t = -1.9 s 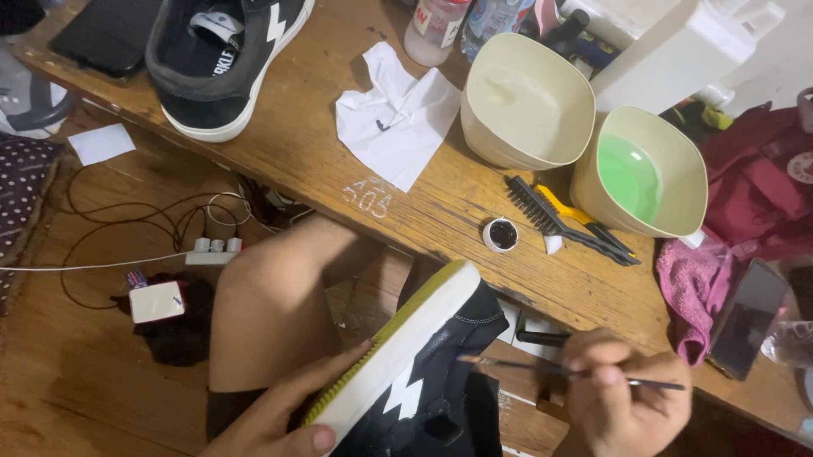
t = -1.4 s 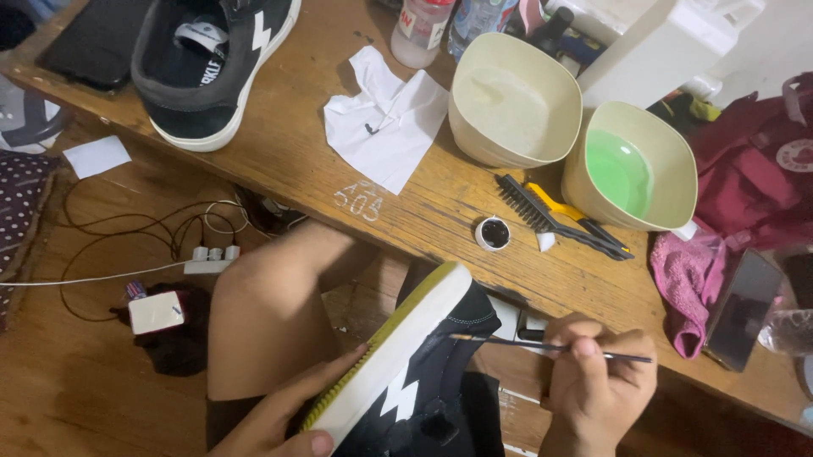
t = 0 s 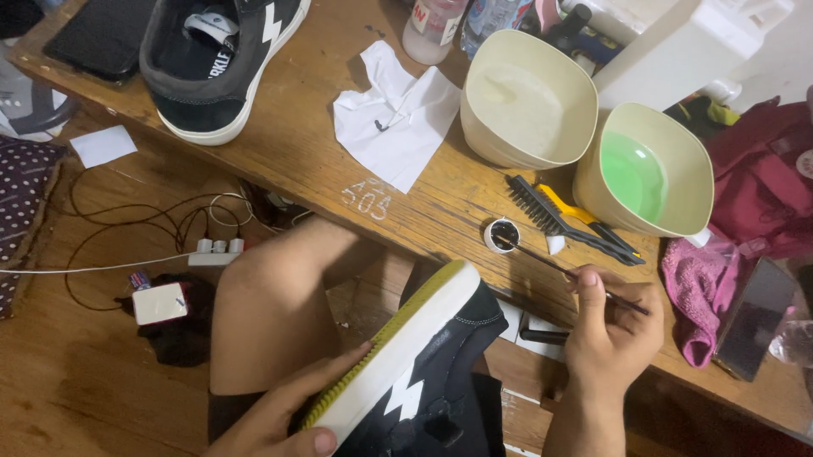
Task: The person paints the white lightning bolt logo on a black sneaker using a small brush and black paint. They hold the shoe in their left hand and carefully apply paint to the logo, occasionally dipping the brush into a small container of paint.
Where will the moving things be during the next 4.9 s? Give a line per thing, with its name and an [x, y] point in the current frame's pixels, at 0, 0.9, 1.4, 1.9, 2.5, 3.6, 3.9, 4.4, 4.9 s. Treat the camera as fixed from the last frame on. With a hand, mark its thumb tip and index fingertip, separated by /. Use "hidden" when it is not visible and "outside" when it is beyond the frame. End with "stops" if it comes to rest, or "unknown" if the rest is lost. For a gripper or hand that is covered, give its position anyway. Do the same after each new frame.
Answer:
thin black paintbrush: [574, 275] [604, 335] [568, 343] [556, 356] [562, 352] [627, 297] [580, 273] [614, 283] [570, 366]
right hand: [594, 271]/[603, 292] [642, 327]/[651, 344] [597, 333]/[616, 347] [586, 348]/[607, 362] [592, 347]/[609, 359] [648, 296]/[663, 309] [596, 274]/[606, 289] [634, 281]/[649, 303] [602, 359]/[618, 364]

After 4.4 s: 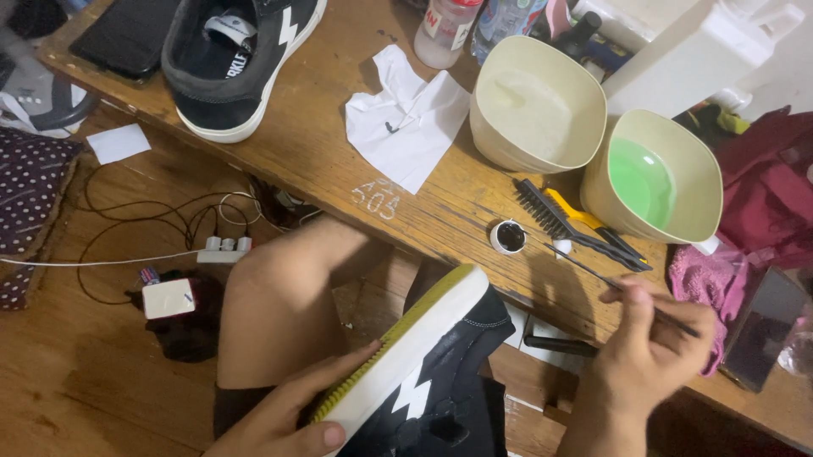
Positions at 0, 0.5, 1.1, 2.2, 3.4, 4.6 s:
thin black paintbrush: [620, 288] [575, 369] [571, 363] [560, 353] [559, 358] [588, 353]
right hand: [640, 286]/[656, 309] [607, 363]/[623, 368] [601, 353]/[619, 367] [587, 334]/[610, 353] [584, 340]/[606, 360] [620, 345]/[638, 359]

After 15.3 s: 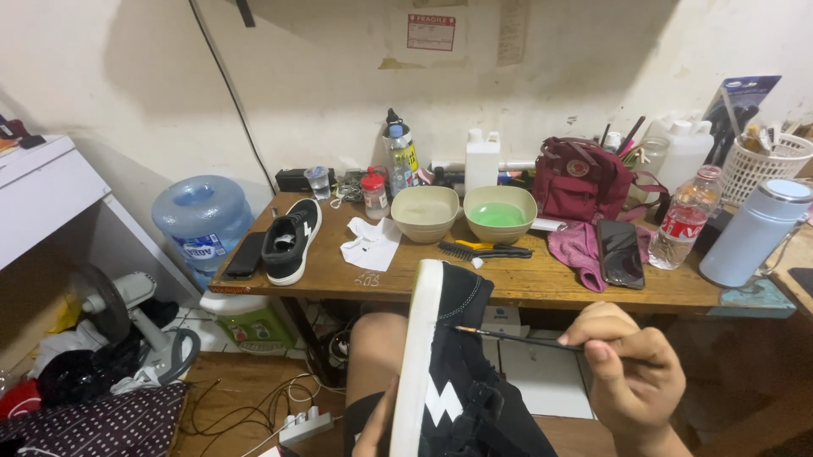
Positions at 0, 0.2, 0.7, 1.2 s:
right hand: [596, 344]/[612, 360] [601, 350]/[614, 364] [588, 351]/[600, 355] [592, 367]/[605, 365]

